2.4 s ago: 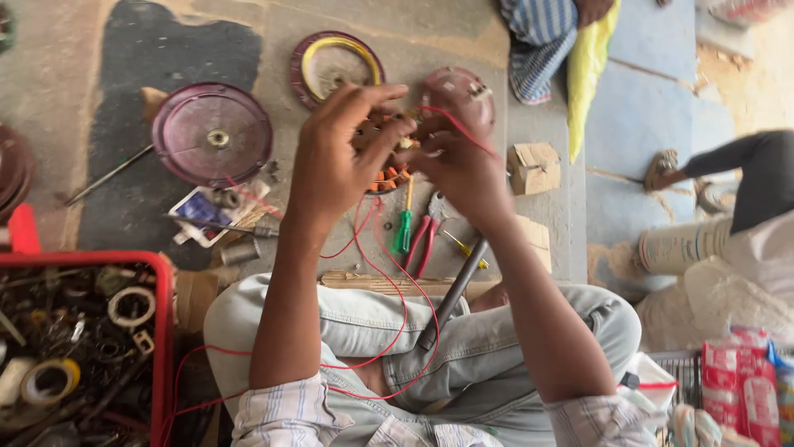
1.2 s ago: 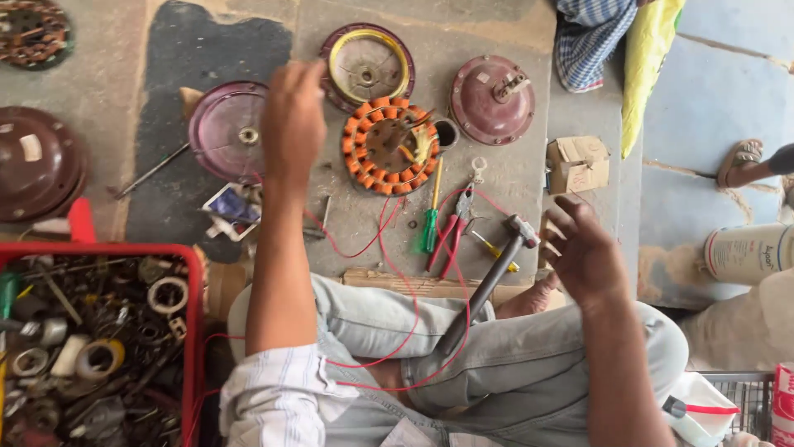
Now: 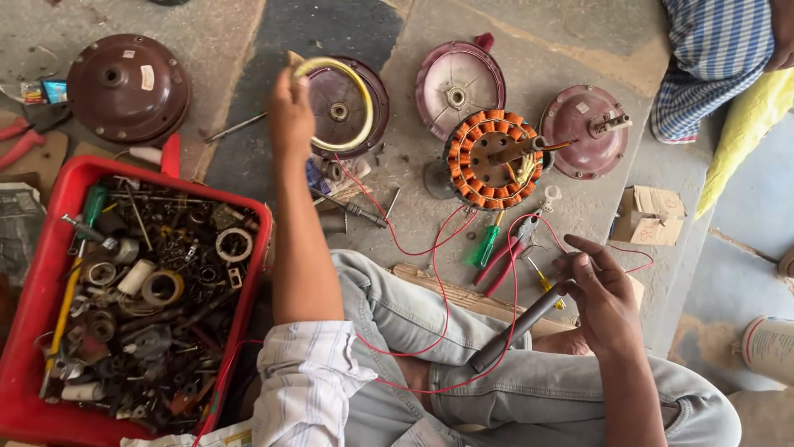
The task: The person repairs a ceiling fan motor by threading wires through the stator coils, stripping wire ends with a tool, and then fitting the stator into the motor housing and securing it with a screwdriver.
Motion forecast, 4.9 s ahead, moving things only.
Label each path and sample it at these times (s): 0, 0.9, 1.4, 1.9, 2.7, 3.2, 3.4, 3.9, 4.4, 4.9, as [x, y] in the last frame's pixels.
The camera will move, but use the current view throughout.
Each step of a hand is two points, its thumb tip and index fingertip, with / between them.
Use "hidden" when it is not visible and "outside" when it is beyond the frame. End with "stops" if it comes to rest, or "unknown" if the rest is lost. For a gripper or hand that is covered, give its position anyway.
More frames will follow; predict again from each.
maroon motor cover with pale interior: [459, 89] [460, 77] [431, 56] [240, 125] [549, 407] [509, 424] [485, 390] [478, 357] [494, 373] [492, 346]
left hand: [301, 77]/[296, 65] [438, 83]/[420, 62] [413, 84]/[426, 68] [236, 212]/[217, 187] outside [490, 434]/[502, 386] [462, 393]/[480, 366] [451, 359]/[485, 351] [451, 375]/[489, 352] [450, 377]/[487, 350]
right hand: [582, 259]/[568, 241] [591, 245]/[574, 230] [589, 237]/[572, 224] [577, 279]/[535, 270] [574, 371]/[539, 347] [541, 395]/[496, 358] [537, 330]/[501, 338] [568, 283]/[518, 290] [569, 301]/[514, 289] [557, 307]/[500, 292]

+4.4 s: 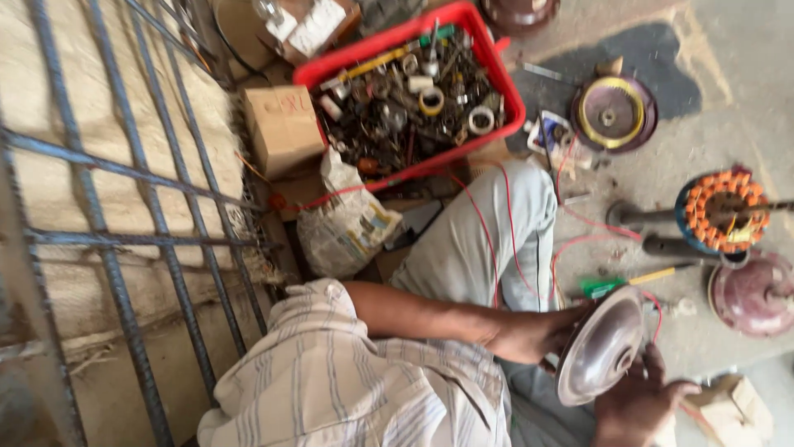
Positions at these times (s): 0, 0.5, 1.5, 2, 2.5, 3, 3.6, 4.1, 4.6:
maroon motor cover with pale interior: [602, 345] [605, 340] [602, 327] [633, 258] [633, 240] [612, 263] [582, 268] stops
small yellow screwdriver: [646, 368] [646, 368] [646, 368] [646, 368] [674, 361] [710, 352] [635, 292] [629, 298] [621, 289]
left hand: [583, 305]/[606, 335] [587, 302]/[610, 331] [597, 293]/[617, 321] [642, 256]/[672, 278] [639, 222]/[661, 251] [610, 234]/[625, 260] [582, 241]/[595, 264] [582, 237]/[597, 264] [579, 253]/[589, 274]
right hand: [700, 389]/[647, 345] [691, 377]/[641, 329] [670, 365]/[646, 332] [611, 339]/[639, 322] [645, 355]/[661, 351] [739, 344]/[740, 338] [627, 301]/[643, 287] [619, 305]/[638, 278] [618, 302]/[628, 277]

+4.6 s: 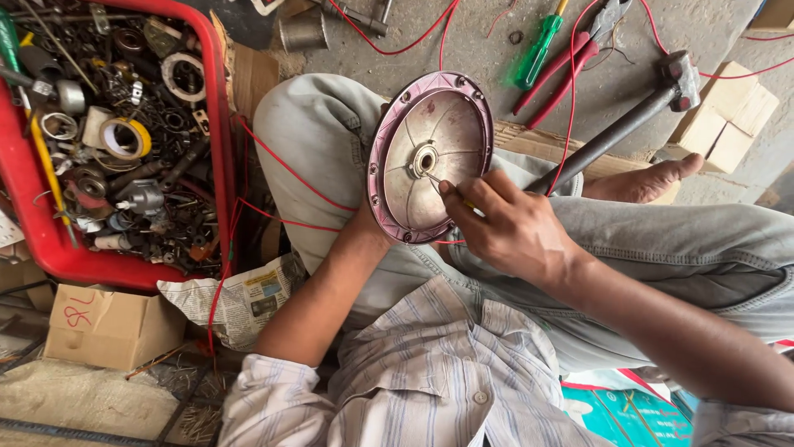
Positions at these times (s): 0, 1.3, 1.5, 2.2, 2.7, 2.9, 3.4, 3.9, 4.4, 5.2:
maroon motor cover with pale interior: [429, 158] [432, 168] [428, 170] [427, 172] [428, 167] [419, 169] [419, 168] [420, 156] [420, 173] [425, 165]
small yellow screwdriver: [457, 192] [468, 176] [456, 181] [467, 186] [469, 191] [453, 193] [446, 195] [420, 162] [442, 175] [438, 172]
left hand: [405, 148]/[440, 144] [441, 197]/[451, 177] [444, 207]/[448, 183] [443, 205]/[449, 180] [429, 185]/[442, 157] [406, 164]/[414, 133] [413, 166]/[425, 132] [417, 166]/[433, 132] [422, 171]/[442, 137] [415, 166]/[440, 131]
right hand: [468, 213]/[443, 188] [458, 188]/[462, 192] [465, 202]/[458, 194] [456, 193]/[452, 190] [479, 216]/[459, 189] [476, 221]/[450, 192] [469, 211]/[437, 190] [449, 197]/[428, 174] [447, 185]/[446, 190] [458, 197]/[448, 184]

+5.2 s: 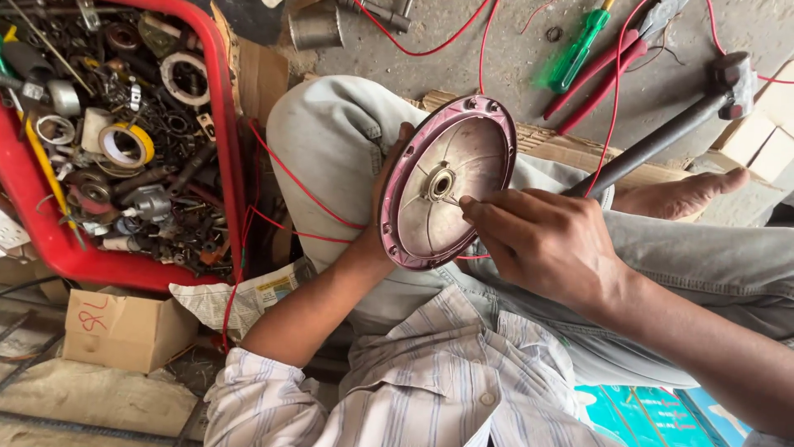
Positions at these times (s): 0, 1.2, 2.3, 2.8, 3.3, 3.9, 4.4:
maroon motor cover with pale interior: [447, 183] [442, 168] [453, 158] [465, 150] [471, 142] [471, 134] [476, 137]
small yellow screwdriver: [466, 206] [490, 190] [487, 195] [497, 189] [506, 185] [507, 174] [505, 186]
left hand: [437, 186]/[464, 145] [431, 185]/[463, 142] [373, 131]/[437, 106] [372, 158]/[435, 117] [383, 140]/[440, 109] [382, 135]/[441, 104] [382, 130]/[437, 106]
right hand: [484, 224]/[474, 211] [472, 198]/[466, 186] [491, 205]/[491, 186] [505, 199]/[499, 182] [505, 195]/[501, 173] [503, 178]/[502, 170] [513, 214]/[495, 184]

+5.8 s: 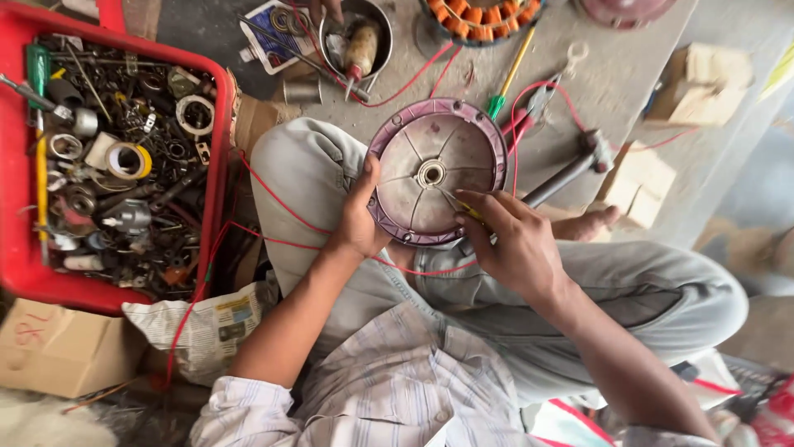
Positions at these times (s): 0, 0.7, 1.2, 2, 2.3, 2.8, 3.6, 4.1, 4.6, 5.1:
small yellow screwdriver: [469, 211] [444, 198] [451, 195] [452, 194] [449, 197] [446, 189] [473, 202] [456, 191] [454, 192] [447, 190]
right hand: [465, 220]/[461, 192] [459, 228]/[441, 189] [453, 211]/[446, 192] [452, 206]/[445, 189] [457, 219]/[437, 187] [452, 202]/[441, 184] [463, 207]/[457, 183] [451, 207]/[442, 183] stops

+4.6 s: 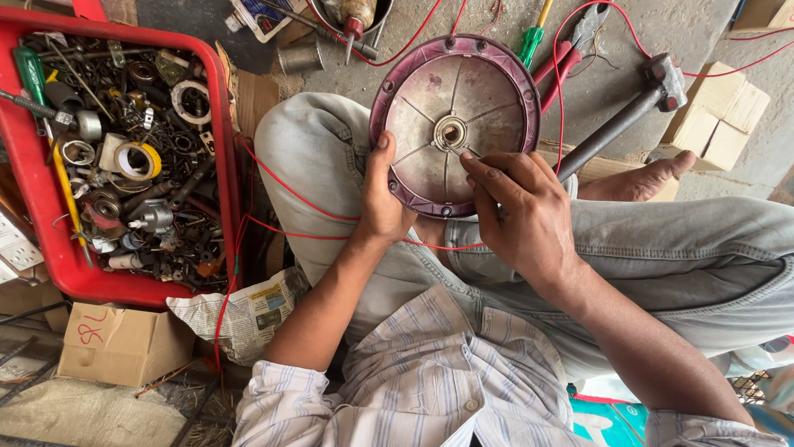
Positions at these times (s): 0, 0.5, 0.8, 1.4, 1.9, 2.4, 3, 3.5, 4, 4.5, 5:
maroon motor cover with pale interior: [454, 127] [454, 128] [456, 129] [463, 132] [464, 137] [474, 158] [469, 145] [471, 143] [474, 136] [477, 140] [476, 143]
small yellow screwdriver: [481, 166] [475, 160] [475, 163] [498, 159] [491, 170] [513, 157] [490, 179] [483, 180] [492, 167] [498, 172] [517, 175]
left hand: [381, 134]/[425, 119] [387, 130]/[432, 119] [389, 130]/[434, 118] [401, 136]/[431, 122] [389, 140]/[431, 124] [412, 152]/[414, 175] [391, 142]/[425, 128] [394, 141]/[427, 122] [415, 142]/[432, 140] [405, 147]/[425, 138] [411, 149]/[425, 149]
right hand: [478, 182]/[463, 158] [480, 176]/[468, 152] [483, 178]/[468, 154] [488, 164]/[482, 146] [499, 186]/[479, 164] [522, 175]/[497, 158] [504, 198]/[486, 166] [492, 201]/[478, 163] [488, 174]/[487, 154] [499, 192]/[486, 158] [514, 186]/[487, 161]

